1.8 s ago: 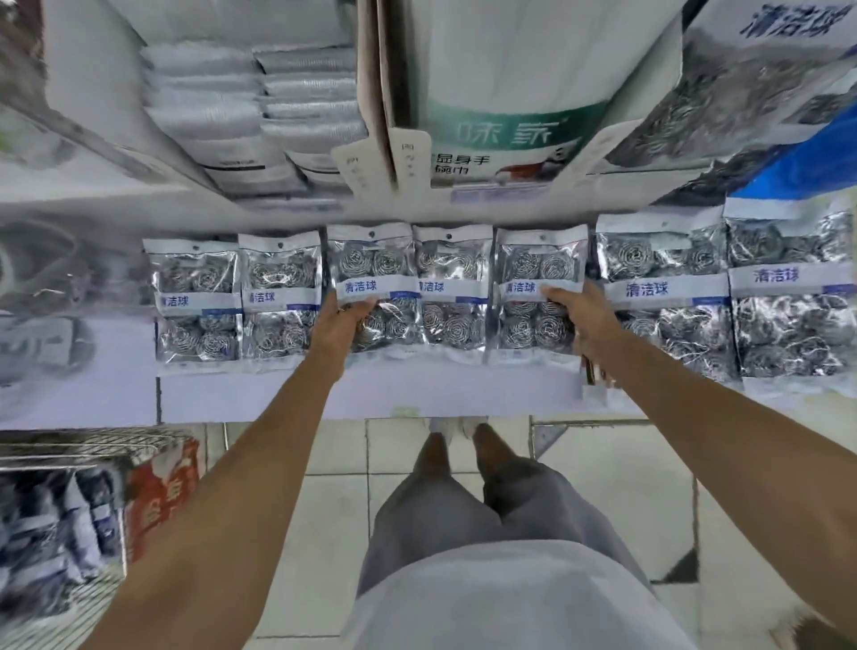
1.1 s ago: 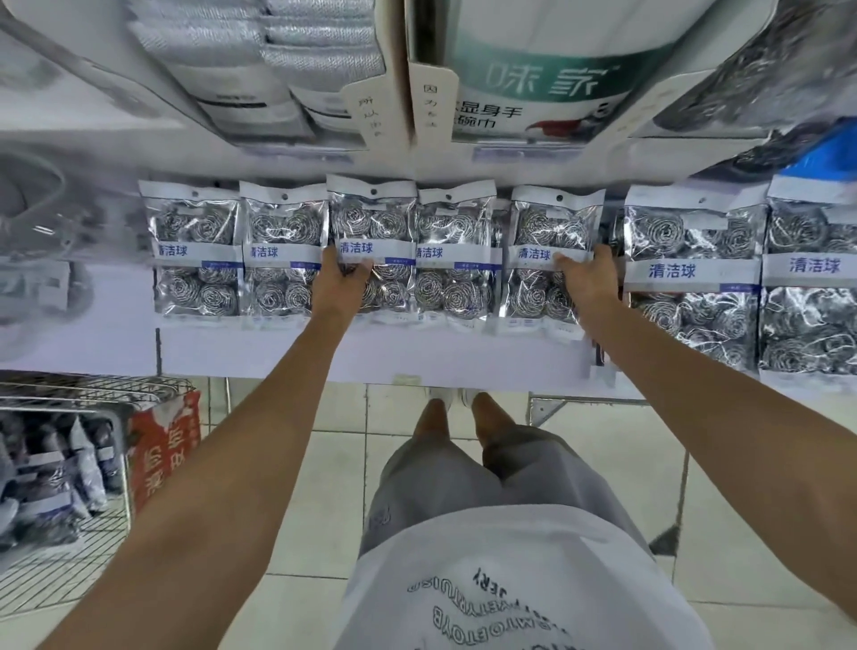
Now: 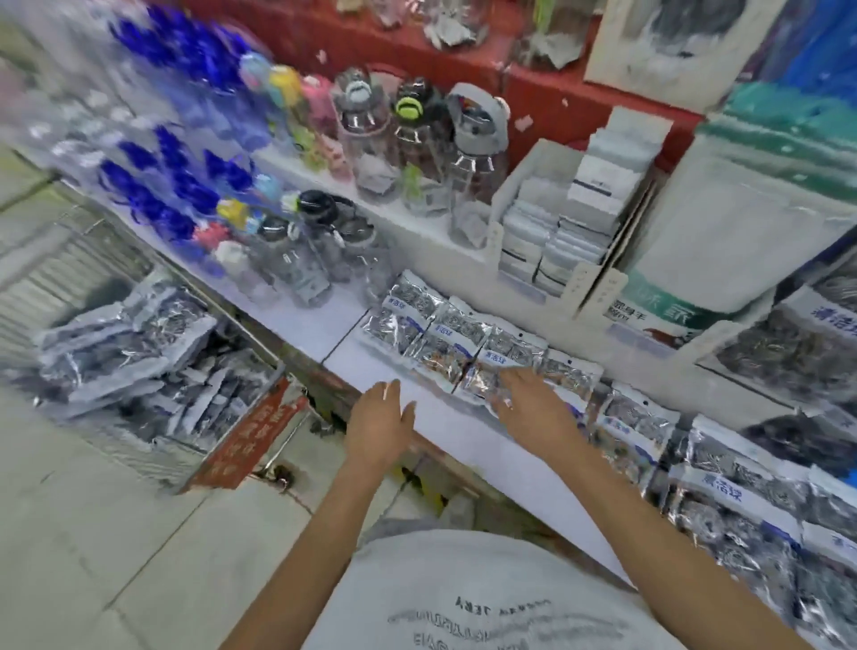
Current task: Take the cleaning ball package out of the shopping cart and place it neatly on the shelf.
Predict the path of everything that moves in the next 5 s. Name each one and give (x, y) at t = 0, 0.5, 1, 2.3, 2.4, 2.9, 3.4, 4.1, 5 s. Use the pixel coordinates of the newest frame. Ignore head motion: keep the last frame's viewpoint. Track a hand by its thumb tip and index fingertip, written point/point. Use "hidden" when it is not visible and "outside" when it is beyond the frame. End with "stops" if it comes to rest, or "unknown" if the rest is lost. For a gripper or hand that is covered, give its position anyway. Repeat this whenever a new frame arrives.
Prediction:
small steel scourer pack: hidden hidden hidden (171, 403) (172, 402) (196, 417) (164, 411) (119, 404) (306, 427)
small steel scourer pack: hidden hidden (135, 434) (214, 399) (215, 398) (232, 392) (223, 378) (210, 390) (405, 461)
left hand: (411, 401)/(394, 382) (233, 529)/(216, 516) (113, 525)/(105, 519) (145, 413)/(142, 416) (152, 415)/(143, 414) (178, 424)/(171, 420) (151, 416)/(156, 416) (100, 409)/(114, 403) (294, 432)/(297, 421)
right hand: (493, 394)/(497, 370) (344, 481)/(348, 455) (199, 458)/(210, 439) (222, 412)/(227, 414) (222, 411)/(228, 414) (224, 404)/(230, 406) (223, 382)/(240, 379) (220, 375)/(237, 381) (407, 454)/(447, 461)

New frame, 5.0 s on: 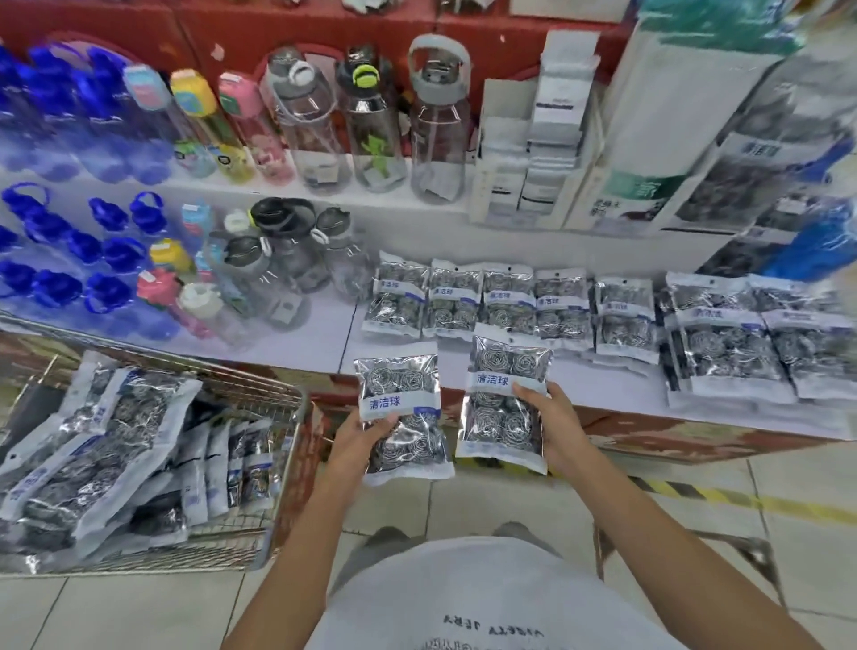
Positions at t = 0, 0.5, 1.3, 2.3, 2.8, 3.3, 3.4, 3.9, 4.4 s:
small steel scourer pack: (403, 410) (401, 341) (395, 285) stops
small steel scourer pack: (505, 395) (488, 332) (459, 284) stops
left hand: (399, 418)/(391, 409) (397, 340)/(382, 338) (394, 287)/(386, 282) (369, 286)/(353, 288) (309, 381)/(294, 389) (246, 533)/(231, 537) (227, 543)/(216, 550) (173, 542)/(166, 543) (196, 497)/(180, 502)
right hand: (511, 385)/(533, 380) (489, 325)/(507, 327) (458, 281)/(475, 285) (454, 285)/(456, 286) (379, 327)/(374, 310) (314, 445)/(302, 428) (297, 456)/(288, 442) (232, 466)/(249, 453) (251, 441)/(258, 443)

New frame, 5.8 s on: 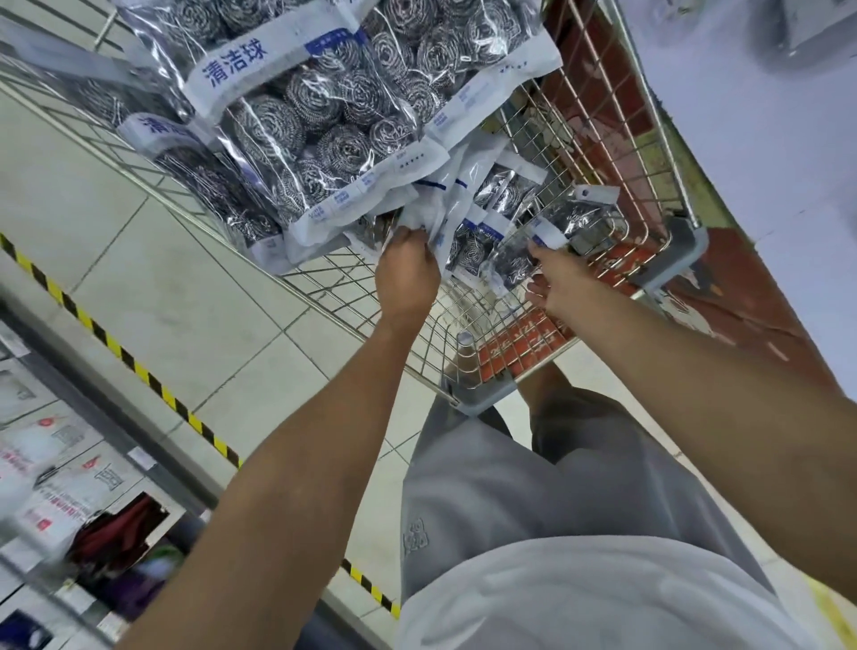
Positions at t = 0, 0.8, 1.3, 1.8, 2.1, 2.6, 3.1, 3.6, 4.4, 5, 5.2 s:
small steel scourer pack: (462, 214) (464, 235) (452, 250) (446, 301) (586, 352) outside outside outside outside outside outside
small steel scourer pack: (549, 239) (536, 230) (547, 231) (617, 295) (759, 396) outside outside outside outside outside outside
left hand: (416, 254)/(422, 248) (453, 259)/(436, 230) (457, 273)/(430, 230) (429, 373)/(429, 296) (600, 505)/(604, 367) outside outside outside outside outside outside
right hand: (522, 244)/(533, 259) (544, 257)/(545, 245) (591, 251)/(586, 254) (652, 355)/(657, 338) outside outside outside outside outside outside outside

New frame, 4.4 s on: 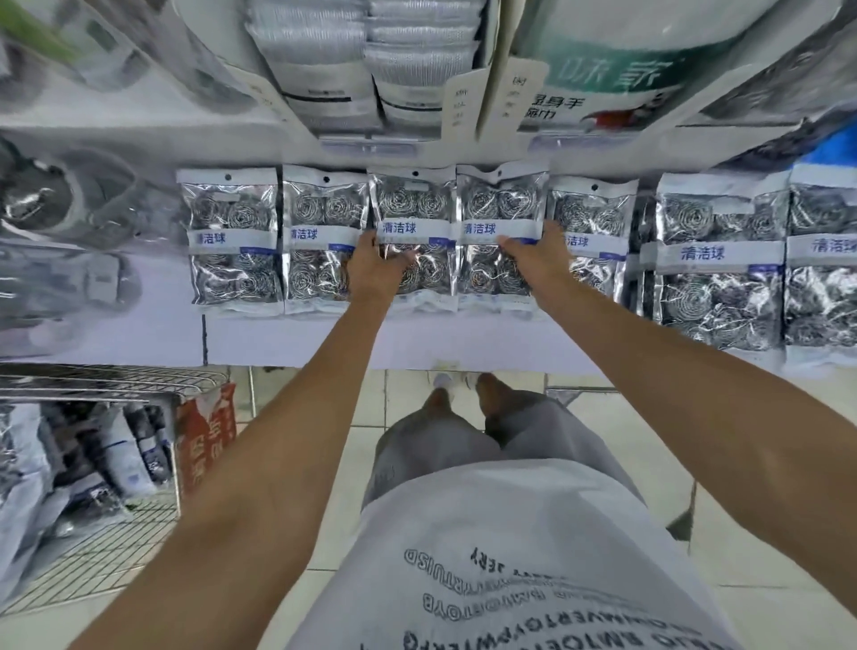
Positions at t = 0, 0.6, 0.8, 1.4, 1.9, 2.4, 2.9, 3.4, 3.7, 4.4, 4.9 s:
small steel scourer pack: hidden hidden hidden hidden (119, 463) (119, 463) (119, 463) (122, 452) (114, 453) (72, 528) (29, 602)
small steel scourer pack: hidden hidden hidden hidden (168, 431) (168, 431) (168, 431) (164, 427) (158, 429) (121, 451) (111, 504)
left hand: (416, 253)/(384, 239) (402, 276)/(376, 249) (370, 316)/(354, 292) (250, 594)/(220, 580) outside (94, 611)/(89, 602) (94, 507)/(88, 508) (145, 473)/(114, 480) (133, 478)/(120, 479) (73, 565)/(79, 543) outside/(27, 605)
right hand: (498, 239)/(525, 231) (513, 273)/(534, 240) (481, 304)/(489, 254) (287, 515)/(270, 464) (167, 606)/(150, 569) (74, 584)/(92, 543) (103, 476)/(113, 467) (134, 450)/(147, 445) (131, 448)/(140, 438) (77, 453)/(79, 446) (39, 529)/(66, 520)

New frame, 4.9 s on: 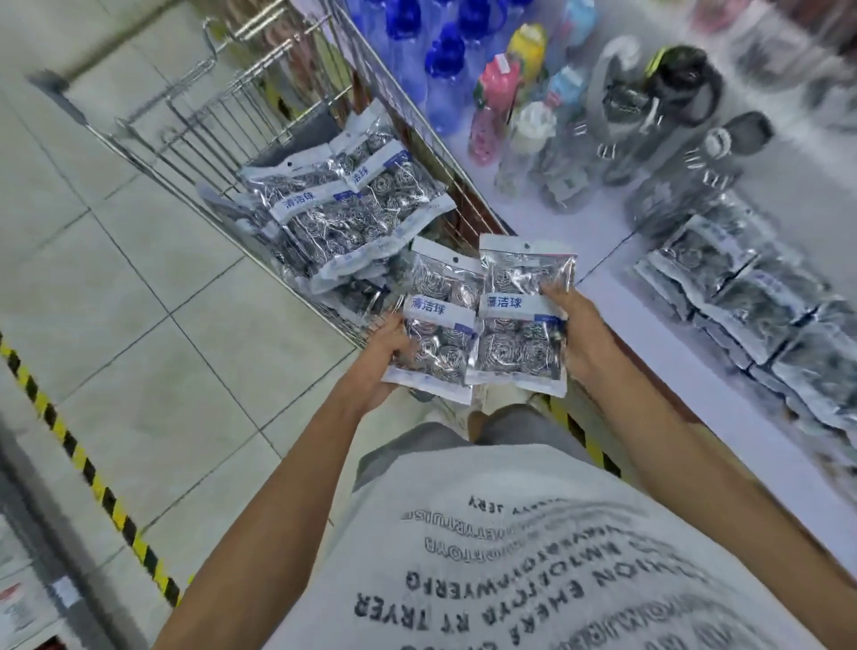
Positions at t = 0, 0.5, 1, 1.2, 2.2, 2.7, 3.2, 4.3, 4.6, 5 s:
small steel scourer pack: (439, 319) (560, 361) (774, 511) (823, 545) outside outside stops
small steel scourer pack: (522, 314) (656, 408) outside outside outside outside outside outside outside hidden
left hand: (420, 356)/(422, 318) (566, 386)/(526, 341) (795, 577)/(777, 511) outside/(812, 527) outside outside outside (853, 475)/(806, 438) (720, 545)/(677, 511) (560, 531)/(522, 508)
right hand: (542, 288)/(536, 297) (682, 406)/(677, 404) outside outside outside outside outside outside (824, 534)/(796, 485) (659, 509)/(645, 470)

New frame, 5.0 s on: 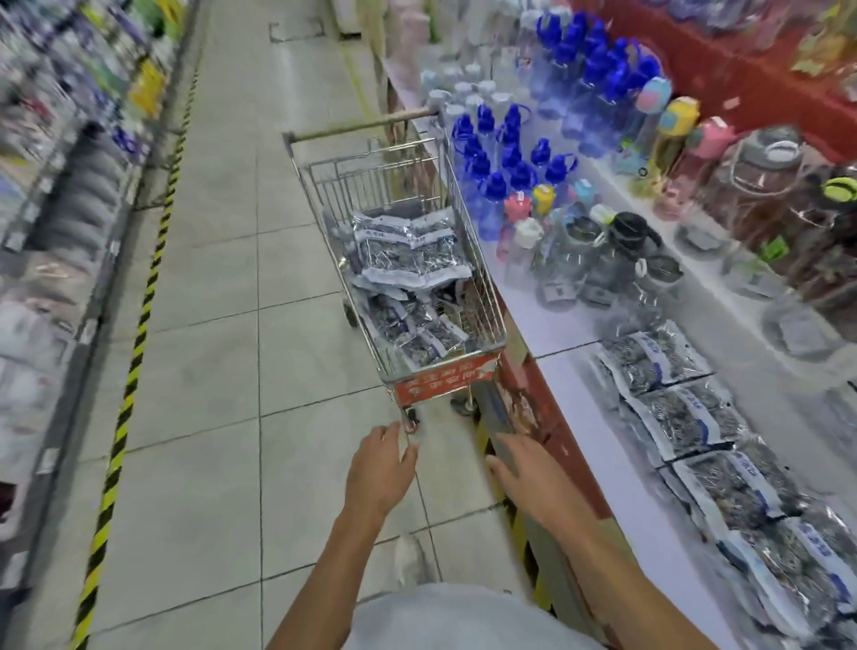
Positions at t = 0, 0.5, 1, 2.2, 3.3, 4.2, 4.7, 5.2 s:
large steel scourer pack: (387, 251) (387, 251) (385, 246) (390, 270) (392, 288) (562, 464) outside outside
large steel scourer pack: (438, 248) (438, 248) (436, 243) (444, 273) (503, 305) (658, 643) outside outside
left hand: (413, 438)/(399, 424) (371, 329)/(360, 324) (378, 245)/(364, 244) (378, 245)/(367, 238) (361, 258)/(363, 257) (551, 441)/(549, 403) outside outside
right hand: (492, 453)/(501, 438) (440, 314)/(450, 304) (435, 224)/(445, 229) (429, 245)/(448, 243) (483, 268)/(511, 267) outside outside outside

